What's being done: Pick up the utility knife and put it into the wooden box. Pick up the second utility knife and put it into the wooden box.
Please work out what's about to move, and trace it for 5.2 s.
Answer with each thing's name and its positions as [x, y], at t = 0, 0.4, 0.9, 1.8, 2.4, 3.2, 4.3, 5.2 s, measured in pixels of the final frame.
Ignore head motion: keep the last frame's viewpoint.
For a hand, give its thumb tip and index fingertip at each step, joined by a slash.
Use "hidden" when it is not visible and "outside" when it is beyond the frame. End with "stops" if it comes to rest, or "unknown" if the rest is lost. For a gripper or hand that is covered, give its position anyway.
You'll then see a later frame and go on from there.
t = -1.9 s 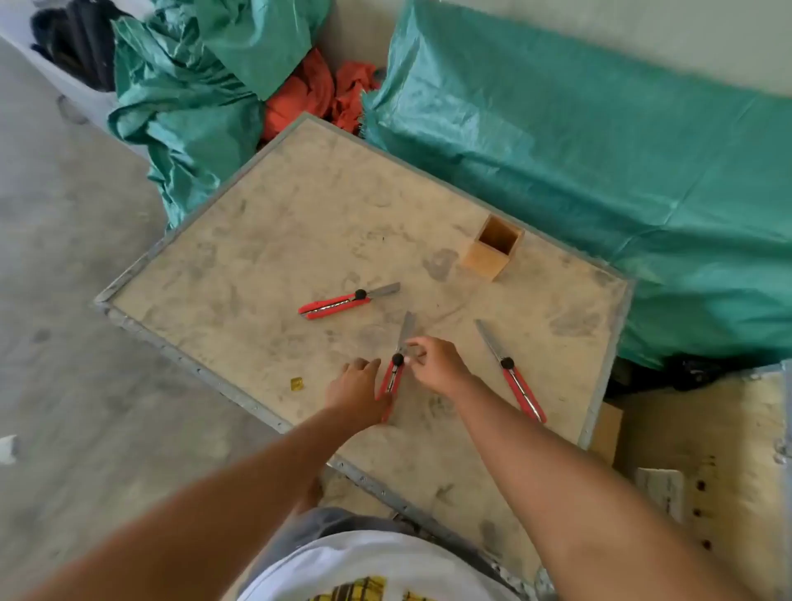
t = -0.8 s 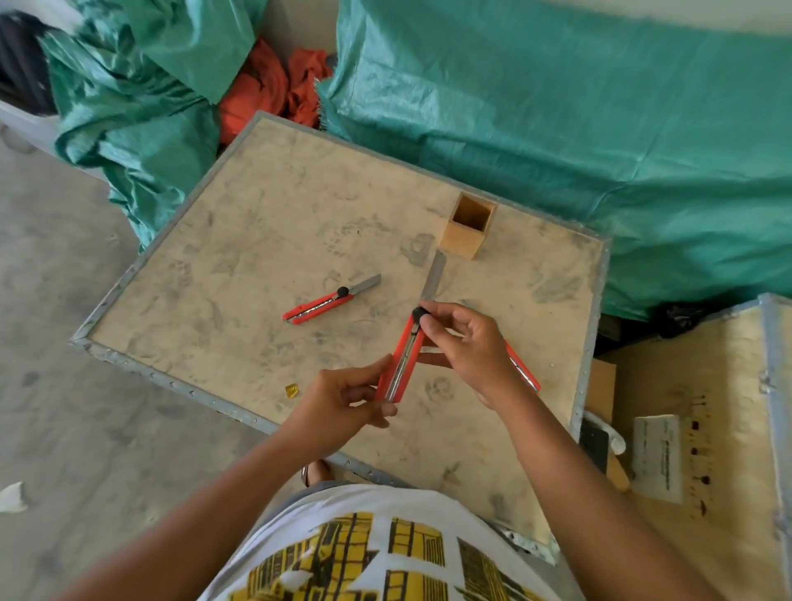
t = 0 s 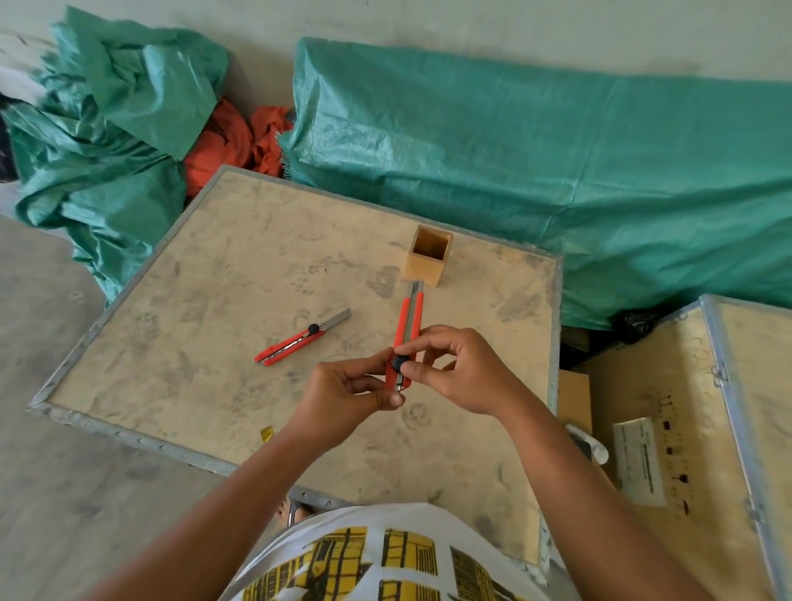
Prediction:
red utility knife: [406, 335] [420, 332] [434, 305] [451, 234] [435, 249] stops
red utility knife: [301, 338] [301, 338] [301, 338] hidden hidden [291, 339] [366, 329] [456, 301]
left hand: [401, 400]/[398, 350] [409, 397]/[411, 350] [420, 360]/[419, 323] [424, 255]/[420, 237] [413, 256]/[402, 237] [280, 360]/[271, 338] [348, 385]/[347, 348] [440, 362]/[435, 321]
right hand: [403, 367]/[396, 351] [407, 365]/[415, 354] [429, 309]/[432, 298] [456, 235]/[452, 223] [444, 253]/[439, 240] [309, 333]/[317, 321] [375, 315]/[372, 306] [448, 332]/[448, 321]

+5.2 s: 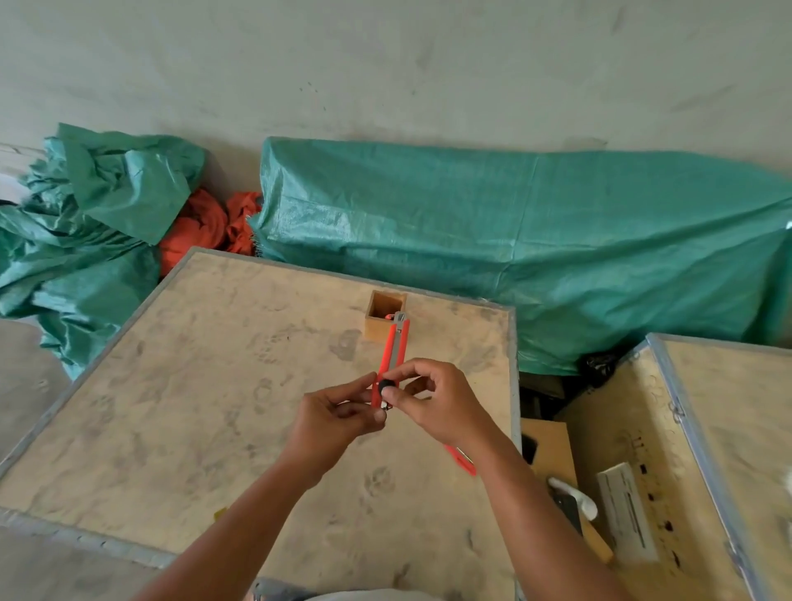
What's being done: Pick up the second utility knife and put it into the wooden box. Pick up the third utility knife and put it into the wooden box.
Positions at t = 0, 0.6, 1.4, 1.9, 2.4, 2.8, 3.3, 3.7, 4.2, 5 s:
red utility knife: [392, 359] [399, 331] [405, 276] [394, 300] stops
red utility knife: [462, 459] [462, 459] [462, 459] [462, 459] [462, 459] [462, 459] [435, 447] [423, 448] [414, 391] [411, 384]
left hand: [381, 420]/[376, 380] [388, 382]/[385, 350] [379, 320]/[369, 299] [377, 319]/[368, 298] [391, 361]/[383, 350] [408, 409]/[404, 394] [409, 409]/[414, 403] [410, 413]/[415, 399] [392, 450]/[400, 419] [391, 429]/[401, 403]
right hand: [385, 390]/[385, 379] [395, 340]/[398, 341] [404, 289]/[398, 278] [398, 304]/[394, 296] [421, 327]/[417, 320] [438, 408]/[431, 399] [432, 433]/[429, 423] [424, 431]/[422, 420] [419, 380]/[419, 367] [407, 416]/[405, 398]

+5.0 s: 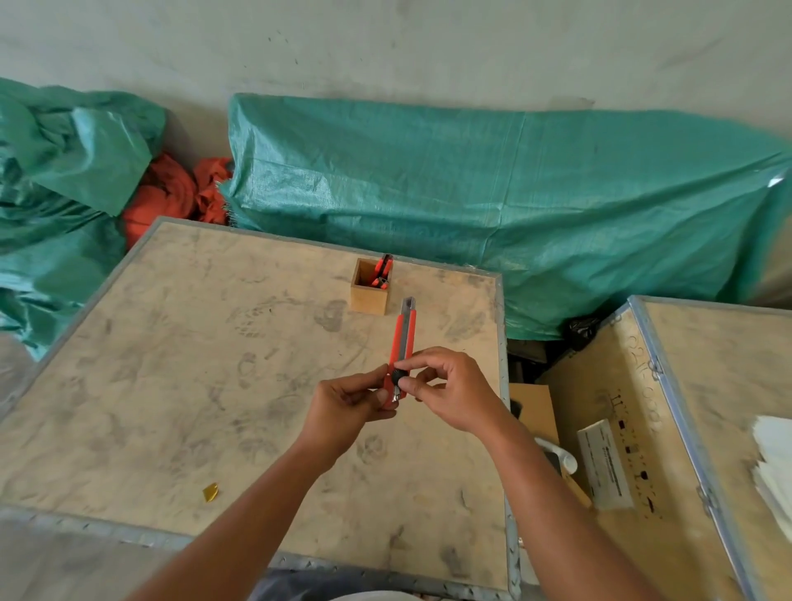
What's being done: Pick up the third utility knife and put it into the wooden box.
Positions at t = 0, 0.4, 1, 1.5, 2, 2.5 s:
red utility knife: [402, 351] [403, 344] [395, 326] [399, 247] [380, 251] [379, 268]
left hand: [384, 396]/[393, 370] [387, 392]/[394, 364] [377, 370]/[385, 343] [367, 286]/[378, 268] [368, 287]/[367, 270] [369, 286]/[364, 268]
right hand: [400, 382]/[397, 365] [398, 376]/[402, 362] [391, 347]/[396, 340] [402, 259]/[398, 243] [378, 261]/[376, 252] [380, 267]/[380, 258]

